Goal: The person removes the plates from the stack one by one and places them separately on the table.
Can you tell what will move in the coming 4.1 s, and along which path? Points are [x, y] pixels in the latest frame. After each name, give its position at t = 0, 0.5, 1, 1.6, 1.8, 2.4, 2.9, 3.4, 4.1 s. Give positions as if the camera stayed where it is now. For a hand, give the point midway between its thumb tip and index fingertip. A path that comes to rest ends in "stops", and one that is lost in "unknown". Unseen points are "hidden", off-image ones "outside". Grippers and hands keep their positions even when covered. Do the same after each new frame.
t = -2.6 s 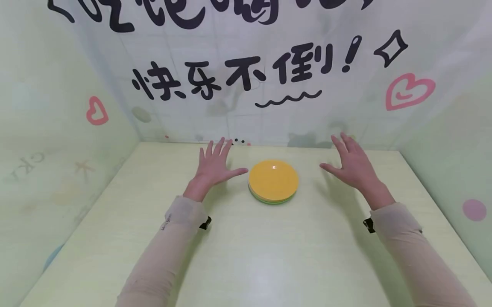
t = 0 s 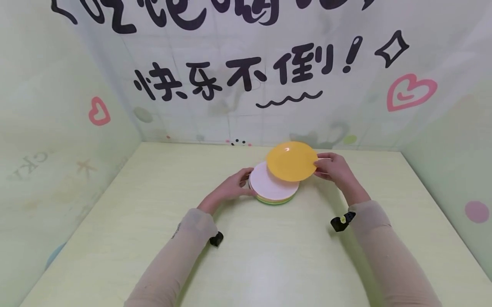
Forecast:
yellow plate: [292, 161] [307, 152] [312, 155] [313, 160] [314, 161] stops
right hand: [307, 159] [321, 156] [324, 161] [326, 165] [329, 164] [333, 157] [318, 159] [294, 169] [289, 175]

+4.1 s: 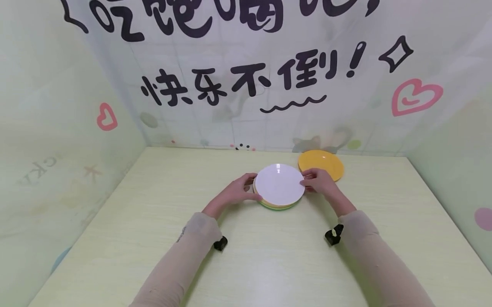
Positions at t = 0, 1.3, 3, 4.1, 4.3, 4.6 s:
white plate: [280, 184] [341, 157] [373, 172] stops
yellow plate: hidden [279, 189] [279, 189] [282, 163] [280, 165] [275, 169]
left hand: [253, 186] [253, 186] [253, 189] [253, 193] [253, 197] [256, 197]
right hand: [293, 179] [354, 161] [334, 179] [292, 168] [290, 171] [288, 169]

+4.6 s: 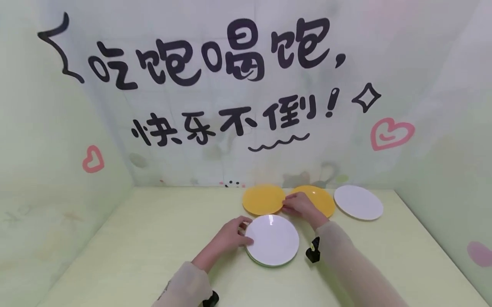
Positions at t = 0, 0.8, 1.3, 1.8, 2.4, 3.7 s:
white plate: [272, 240] [271, 239] [251, 216] [221, 195] [218, 198] [217, 198]
left hand: [246, 231] [240, 237] [223, 216] [196, 201] [192, 205] [236, 228]
right hand: [277, 200] [280, 220] [282, 226] [284, 231] stops

